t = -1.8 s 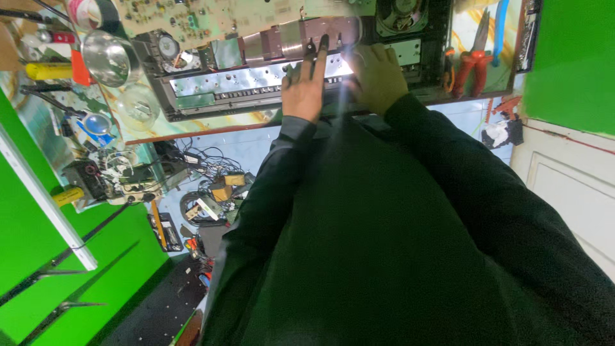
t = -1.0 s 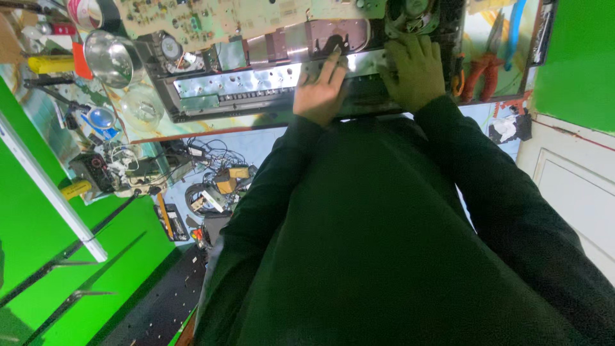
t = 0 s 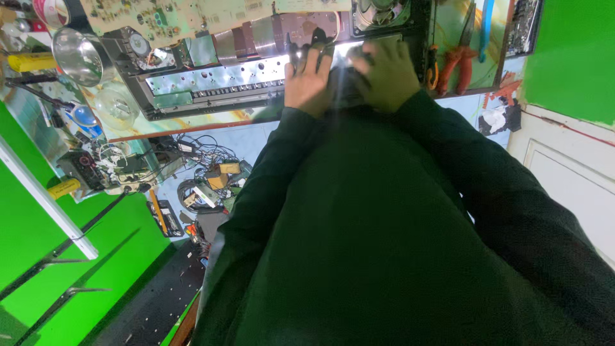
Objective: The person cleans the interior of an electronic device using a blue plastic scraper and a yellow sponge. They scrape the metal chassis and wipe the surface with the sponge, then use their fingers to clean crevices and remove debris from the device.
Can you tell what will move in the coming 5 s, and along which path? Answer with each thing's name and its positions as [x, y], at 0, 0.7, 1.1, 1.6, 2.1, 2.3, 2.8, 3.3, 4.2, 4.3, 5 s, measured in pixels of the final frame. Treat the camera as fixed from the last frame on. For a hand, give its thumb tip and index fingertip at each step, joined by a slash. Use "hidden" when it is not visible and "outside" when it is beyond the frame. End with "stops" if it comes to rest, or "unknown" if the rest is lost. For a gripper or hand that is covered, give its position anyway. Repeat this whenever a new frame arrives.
left hand: [329, 74]/[325, 59] [351, 69]/[355, 57] [339, 63]/[334, 58] [329, 66]/[334, 57] [332, 70]/[335, 64] [332, 75]/[333, 68] [339, 80]/[340, 62] [339, 77]/[345, 56] [314, 105]/[307, 106] [279, 111]/[281, 103] [211, 126]/[210, 117]
right hand: [355, 78]/[353, 58] [395, 66]/[395, 52] [402, 57]/[403, 48] [405, 54]/[404, 52] [404, 60]/[407, 51] [405, 66]/[411, 45] [403, 68]/[409, 49] [405, 69]/[409, 49] [340, 78]/[336, 76] [324, 82]/[324, 91] [284, 112]/[289, 103]

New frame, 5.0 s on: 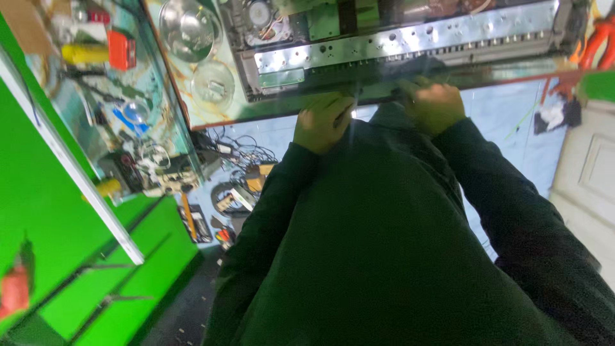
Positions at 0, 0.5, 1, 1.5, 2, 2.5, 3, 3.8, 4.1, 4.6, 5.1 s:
small dark scraper tool: hidden hidden hidden [545, 44] [516, 50] [524, 43] [529, 34] [519, 39] [524, 37] [521, 38] [513, 41]
left hand: [350, 110]/[349, 101] [363, 109]/[362, 102] [421, 99]/[433, 78] [474, 56]/[473, 42] [475, 51]/[463, 48] [476, 50]/[458, 52] [483, 50]/[470, 48] stops
right hand: [404, 99]/[407, 90] [392, 109]/[393, 99] [448, 95]/[455, 74] [520, 47]/[521, 38] [491, 49]/[494, 45] [493, 50]/[499, 43] [500, 43]/[499, 41] [494, 46]/[498, 41] [500, 45]/[499, 42] stops

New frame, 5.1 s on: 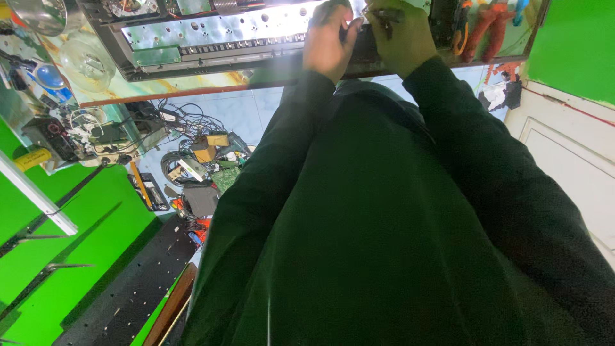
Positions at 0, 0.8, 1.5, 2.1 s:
small dark scraper tool: [387, 15] [388, 8] [377, 12] [419, 2]
left hand: [357, 22]/[348, 20] [357, 23]/[347, 22] [362, 32]/[357, 2] [366, 17]/outside
right hand: [375, 19]/[372, 14] [381, 17]/[382, 16] [376, 17]/[373, 9] [409, 3]/outside

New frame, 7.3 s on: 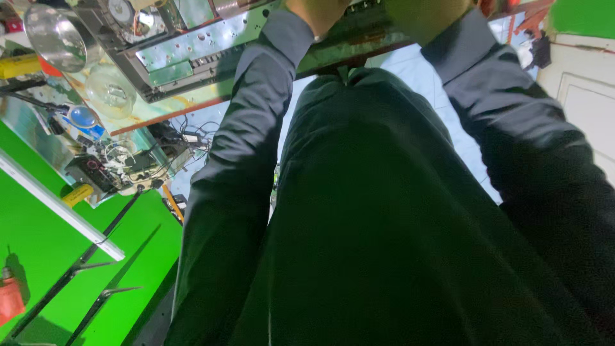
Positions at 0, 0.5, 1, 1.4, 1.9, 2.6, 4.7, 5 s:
right hand: [376, 7]/outside [378, 4]/outside outside outside outside outside outside outside

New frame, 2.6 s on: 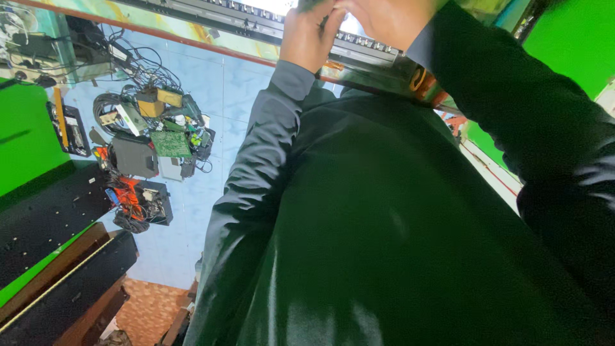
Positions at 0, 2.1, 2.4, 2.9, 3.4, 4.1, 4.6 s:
left hand: [345, 13]/[342, 1] [351, 18]/[346, 10] [345, 12]/outside [301, 51]/[300, 40] [252, 58]/[257, 44] [245, 57]/[243, 57] [233, 43]/[231, 42]
right hand: [354, 13]/[351, 4] [358, 16]/[363, 5] [371, 5]/outside [351, 55]/[357, 47] [298, 67]/[297, 56] [285, 62]/[286, 49] [295, 52]/[296, 45]

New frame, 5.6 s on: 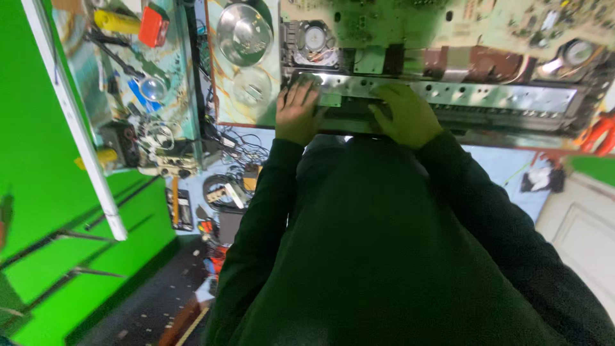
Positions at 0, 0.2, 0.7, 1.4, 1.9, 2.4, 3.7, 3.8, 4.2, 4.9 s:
left hand: [322, 107]/[317, 85] [321, 107]/[316, 79] [322, 109]/[316, 83] [313, 101]/[316, 91] [318, 101]/[321, 86] [312, 91]/[315, 82] [318, 79]/[317, 76] [319, 80]/[319, 74] [351, 82]/[351, 65] [395, 63]/[390, 59]
right hand: [373, 109]/[373, 91] [356, 103]/[357, 75] [355, 99]/[365, 86] [336, 101]/[345, 84] [336, 104]/[346, 89] [352, 100]/[356, 101] [365, 96]/[370, 92] [372, 99]/[376, 93] [421, 92]/[434, 81] [445, 65]/[444, 62]

